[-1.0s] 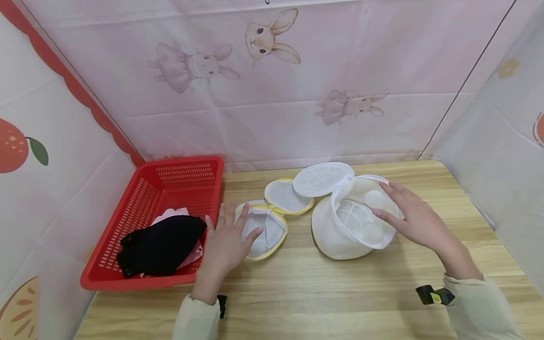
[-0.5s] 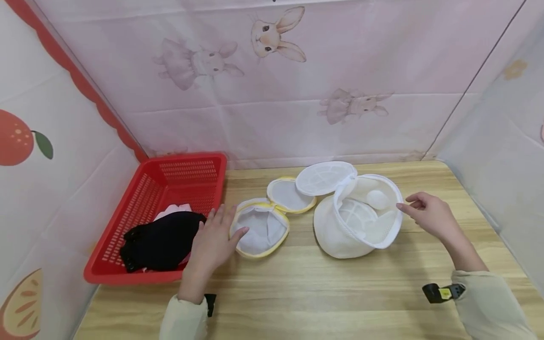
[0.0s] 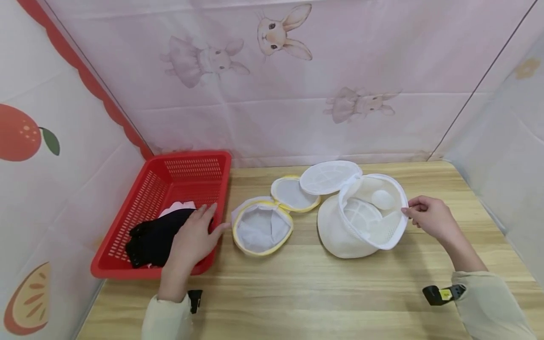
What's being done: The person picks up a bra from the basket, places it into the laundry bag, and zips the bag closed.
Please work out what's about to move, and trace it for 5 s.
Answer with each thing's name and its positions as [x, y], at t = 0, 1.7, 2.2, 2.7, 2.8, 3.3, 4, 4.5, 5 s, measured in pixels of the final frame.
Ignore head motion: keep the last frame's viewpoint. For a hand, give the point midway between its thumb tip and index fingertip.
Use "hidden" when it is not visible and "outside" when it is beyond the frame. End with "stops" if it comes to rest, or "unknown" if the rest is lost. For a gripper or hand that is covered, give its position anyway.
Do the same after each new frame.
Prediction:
black bra: [156, 239] hidden hidden hidden [177, 232] [181, 228] [185, 222] [180, 215] [188, 204]

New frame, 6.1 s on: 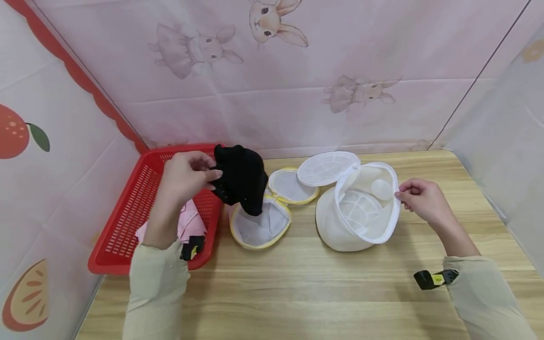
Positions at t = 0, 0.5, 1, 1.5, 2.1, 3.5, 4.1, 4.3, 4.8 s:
black bra: [241, 178] [279, 177] [314, 161] [356, 169] [367, 182] [362, 196] [365, 200] stops
left hand: [214, 170] [254, 168] [291, 151] [336, 157] [349, 173] [339, 187] [341, 190] [334, 186] [338, 192]

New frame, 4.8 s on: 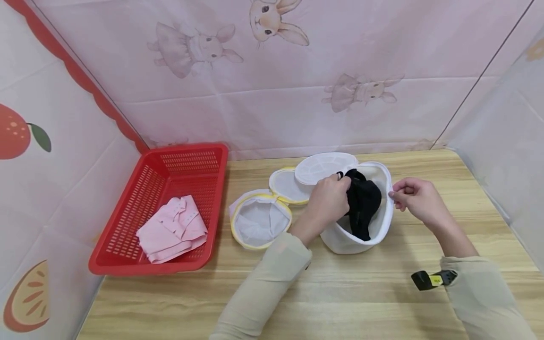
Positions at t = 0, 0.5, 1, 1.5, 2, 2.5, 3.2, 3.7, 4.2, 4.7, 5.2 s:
black bra: [362, 201] [359, 201] [356, 201] [356, 201] [356, 202] [357, 207] [358, 212] [360, 214] [357, 212] [360, 216] [355, 212]
left hand: [339, 192] [340, 189] [319, 195] [324, 197] [326, 194] [328, 191] [328, 193] [328, 195] [326, 195] stops
right hand: [387, 192] [389, 194] [393, 195] [387, 183] [353, 181] [340, 190] [339, 194] [338, 199] [346, 192] [337, 205] [347, 188]

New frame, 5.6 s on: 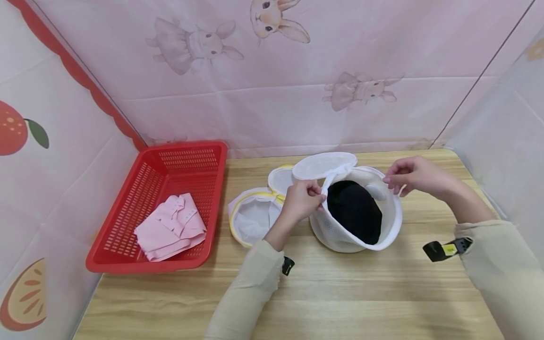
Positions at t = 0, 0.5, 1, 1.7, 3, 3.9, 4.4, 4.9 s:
left hand: [320, 197] [318, 197] [317, 202] [300, 184] [292, 175] [298, 163] [305, 159] [313, 168]
right hand: [381, 182] [395, 205] [399, 203] [400, 204] [401, 206] [400, 204] stops

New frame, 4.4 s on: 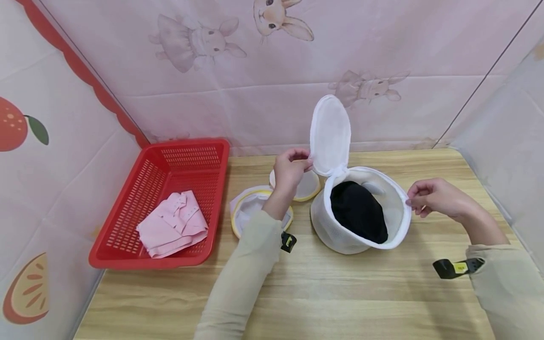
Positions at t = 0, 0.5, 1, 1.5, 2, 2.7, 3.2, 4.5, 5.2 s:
white mesh laundry bag: [359, 206] [358, 207] [360, 205] [360, 205] [360, 206] [362, 205] [362, 206] [357, 209] [359, 219]
left hand: [308, 159] [316, 168] [318, 182] [317, 195] [315, 186] [321, 189] [319, 194] [313, 195] [314, 197]
right hand: [403, 203] [402, 201] [402, 198] [402, 199] [404, 199] [404, 199] [403, 200] [408, 196] [391, 177]

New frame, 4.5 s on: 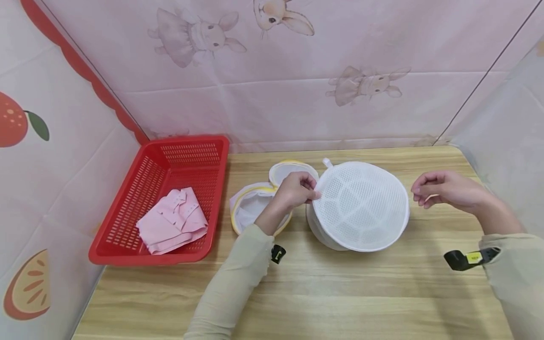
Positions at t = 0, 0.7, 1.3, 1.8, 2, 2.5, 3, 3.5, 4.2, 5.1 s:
white mesh laundry bag: [358, 207] [359, 217] [363, 222] [363, 222] [363, 223] [363, 223] [363, 223] [362, 223] [362, 223] [358, 220]
left hand: [314, 193] [314, 194] [319, 197] [320, 197] [320, 197] [321, 197] [320, 197] [323, 195] [330, 189] [321, 191]
right hand: [409, 193] [392, 175] [371, 171] [365, 175] [364, 177] [364, 179] [367, 175] [371, 176] [370, 174] [389, 179]

